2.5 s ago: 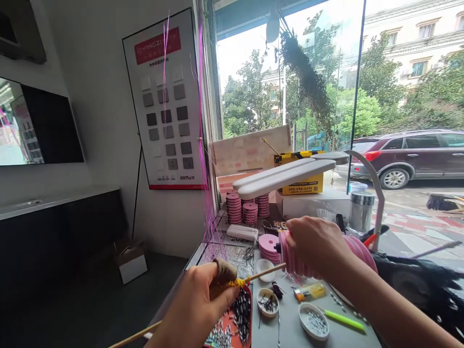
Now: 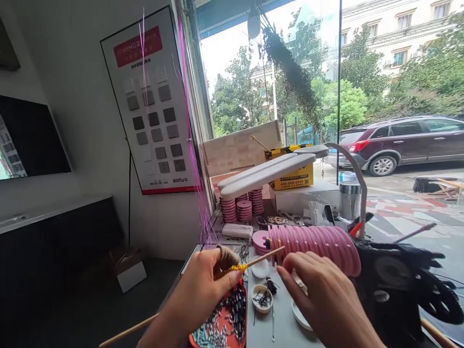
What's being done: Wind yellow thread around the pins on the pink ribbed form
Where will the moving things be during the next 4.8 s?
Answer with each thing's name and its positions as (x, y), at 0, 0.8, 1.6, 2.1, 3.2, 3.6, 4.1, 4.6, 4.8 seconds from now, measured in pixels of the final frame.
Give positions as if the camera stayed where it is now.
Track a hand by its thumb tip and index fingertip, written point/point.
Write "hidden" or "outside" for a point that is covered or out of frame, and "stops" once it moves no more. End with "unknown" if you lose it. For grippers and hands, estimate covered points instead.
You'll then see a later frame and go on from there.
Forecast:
long thin wooden stick: (218, 279) (217, 283) (221, 279) (227, 276) (222, 281) (223, 279) (232, 280) (228, 276) (228, 276)
bunch of yellow thread loops: (239, 268) (238, 271) (244, 269) (244, 269) (238, 273) (238, 271) (248, 275) (244, 269) (244, 268)
left hand: (246, 272)/(244, 278) (242, 273)/(241, 282) (249, 275)/(248, 281) (252, 273)/(246, 279) (245, 278)/(239, 286) (245, 275)/(241, 283) (256, 280)/(252, 286) (250, 272)/(245, 279) (254, 272)/(247, 280)
right hand: (276, 266)/(282, 277) (296, 247)/(301, 261) (267, 279)/(266, 290) (285, 273)/(281, 288) (311, 262)/(307, 265) (308, 255)/(312, 268) (277, 278)/(271, 289) (310, 251)/(318, 271) (311, 252)/(318, 271)

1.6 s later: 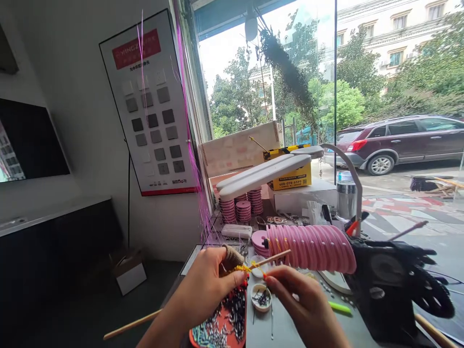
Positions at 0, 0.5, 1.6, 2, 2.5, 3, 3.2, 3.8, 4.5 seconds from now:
long thin wooden stick: (221, 278) (227, 276) (222, 281) (222, 279) (232, 280) (228, 276) (228, 275) (228, 275) (234, 281)
left hand: (248, 275)/(247, 280) (251, 272)/(245, 278) (245, 277)/(239, 285) (244, 274)/(240, 283) (255, 279)/(251, 286) (250, 271)/(244, 278) (253, 271)/(246, 280) (253, 270)/(247, 279) (264, 281)/(257, 285)
right hand: (266, 278)/(265, 290) (283, 272)/(279, 287) (308, 261)/(305, 264) (306, 254)/(310, 267) (276, 277)/(270, 288) (308, 250)/(315, 270) (308, 252)/(316, 270) (304, 263)/(323, 281) (280, 283)/(279, 297)

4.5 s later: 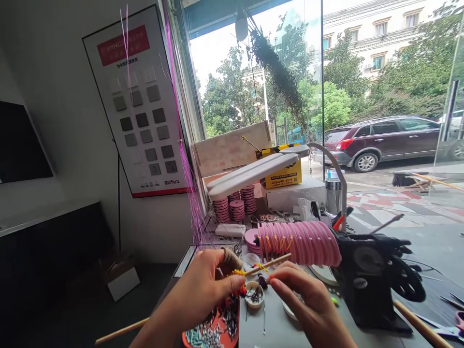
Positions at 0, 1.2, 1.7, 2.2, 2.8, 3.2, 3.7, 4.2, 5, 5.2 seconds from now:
long thin wooden stick: (223, 281) (231, 288) (233, 284) (234, 285) (231, 282) (238, 283) (240, 285) (233, 281) (241, 283) (244, 286)
bunch of yellow thread loops: (239, 273) (243, 280) (247, 277) (248, 278) (246, 276) (252, 276) (255, 277) (248, 272) (258, 277) (261, 279)
left hand: (253, 280)/(246, 284) (254, 285)/(247, 288) (256, 280)/(248, 288) (254, 280)/(248, 287) (253, 279)/(244, 289) (260, 279)/(253, 288) (263, 281)/(259, 287) (255, 276)/(248, 284) (270, 279)/(263, 286) (274, 283)/(269, 290)
right hand: (269, 281)/(268, 294) (272, 290)/(265, 293) (286, 276)/(271, 262) (290, 282)/(281, 295) (304, 245)/(308, 260) (282, 275)/(279, 269) (271, 282)/(258, 277) (316, 248)/(322, 266) (269, 280)/(257, 291) (270, 280)/(260, 281)

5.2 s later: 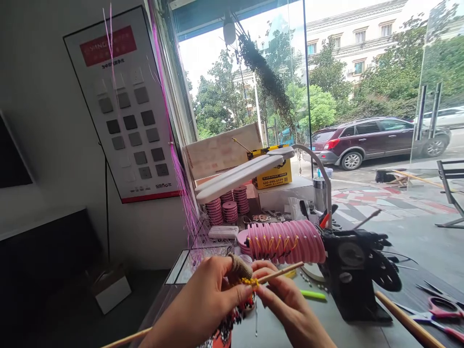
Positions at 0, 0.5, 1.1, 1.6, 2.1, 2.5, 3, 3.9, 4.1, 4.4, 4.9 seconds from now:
long thin wooden stick: (232, 291) (232, 290) (228, 286) (231, 287) (218, 284) (219, 284) (185, 309) (169, 297) (164, 292) (160, 297) (148, 309)
bunch of yellow thread loops: (249, 282) (251, 283) (246, 279) (249, 278) (232, 275) (232, 275) hidden hidden hidden hidden hidden
small yellow bead: hidden hidden hidden hidden hidden hidden hidden hidden (206, 287) (207, 277) (208, 262)
left hand: (262, 286)/(258, 294) (258, 289)/(257, 294) (255, 281)/(253, 287) (259, 284)/(259, 288) (245, 280)/(240, 286) (242, 279)/(241, 286) (231, 297)/(233, 308) (178, 292)/(179, 299) (175, 286)/(180, 290) (172, 291)/(176, 297) (167, 292)/(171, 300)
right hand: (259, 283)/(249, 285) (268, 284)/(261, 287) (305, 242)/(313, 259) (265, 290)/(256, 270) (323, 247)/(328, 262) (314, 245)/(322, 264) (257, 297)/(247, 295) (270, 299)/(268, 305) (223, 292)/(219, 300) (201, 291)/(207, 292) (210, 259)/(206, 258)

